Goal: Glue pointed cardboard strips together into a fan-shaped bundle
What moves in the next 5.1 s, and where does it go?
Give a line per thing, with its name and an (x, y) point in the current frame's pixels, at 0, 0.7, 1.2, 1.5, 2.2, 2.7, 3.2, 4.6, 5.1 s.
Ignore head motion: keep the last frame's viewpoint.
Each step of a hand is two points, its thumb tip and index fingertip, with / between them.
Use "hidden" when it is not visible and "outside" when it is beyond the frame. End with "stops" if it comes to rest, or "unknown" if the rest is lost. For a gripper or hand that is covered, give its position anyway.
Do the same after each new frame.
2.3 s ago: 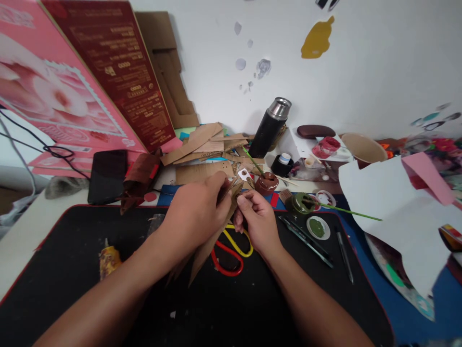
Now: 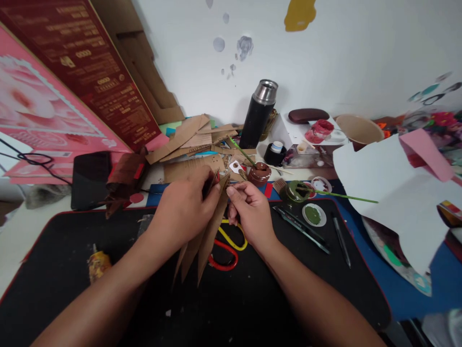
bundle of pointed cardboard strips: (206, 235) (202, 239) (204, 238) (203, 238) (202, 241) (201, 242) (202, 243) stops
right hand: (227, 185)/(231, 194) (226, 186)/(231, 195) (226, 186)/(231, 194) (226, 187)/(230, 191) (221, 190)/(225, 195) stops

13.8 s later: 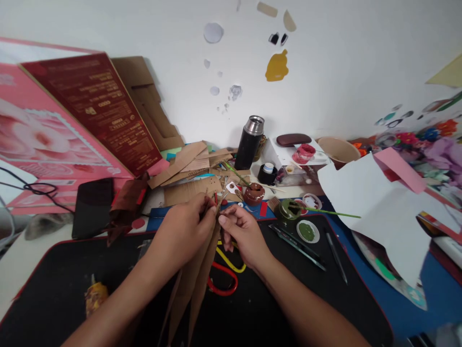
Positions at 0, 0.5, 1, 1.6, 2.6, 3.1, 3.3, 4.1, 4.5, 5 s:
bundle of pointed cardboard strips: (197, 267) (208, 261) (214, 258) (212, 252) (211, 252) (223, 247) (232, 252) (219, 243) (219, 241) (218, 252)
left hand: (214, 208)/(213, 213) (222, 207)/(221, 201) (215, 209)/(217, 186) (209, 204)/(211, 185) (212, 205)/(213, 185) (230, 217)/(221, 184) (234, 217)/(228, 186) (232, 220)/(225, 190) (219, 208)/(216, 203) (224, 210)/(219, 220)
right hand: (219, 215)/(223, 218) (223, 212)/(225, 217) (225, 209)/(225, 215) (221, 212)/(220, 217) (221, 212)/(221, 217) (234, 202)/(231, 211) (234, 203)/(231, 212) (231, 205)/(232, 215) (232, 205)/(230, 215) (234, 206)/(233, 219)

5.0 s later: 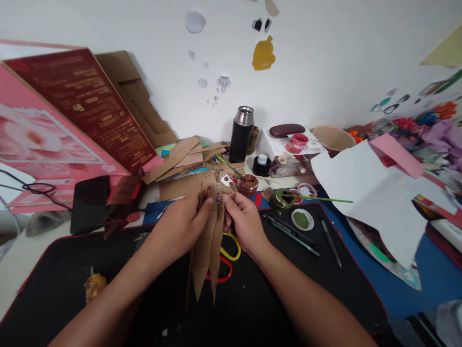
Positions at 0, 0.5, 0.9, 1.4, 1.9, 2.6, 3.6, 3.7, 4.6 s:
bundle of pointed cardboard strips: (209, 239) (207, 236) (208, 238) (208, 237) (209, 237) (209, 241) (209, 245) (209, 245) (203, 247)
left hand: (213, 199)/(210, 209) (207, 197)/(207, 204) stops
right hand: (223, 194)/(224, 208) (222, 194)/(221, 206) (217, 197)/(222, 205) (218, 196)/(222, 203) (218, 196)/(223, 204) (216, 197)/(221, 204) (215, 199)/(222, 206) stops

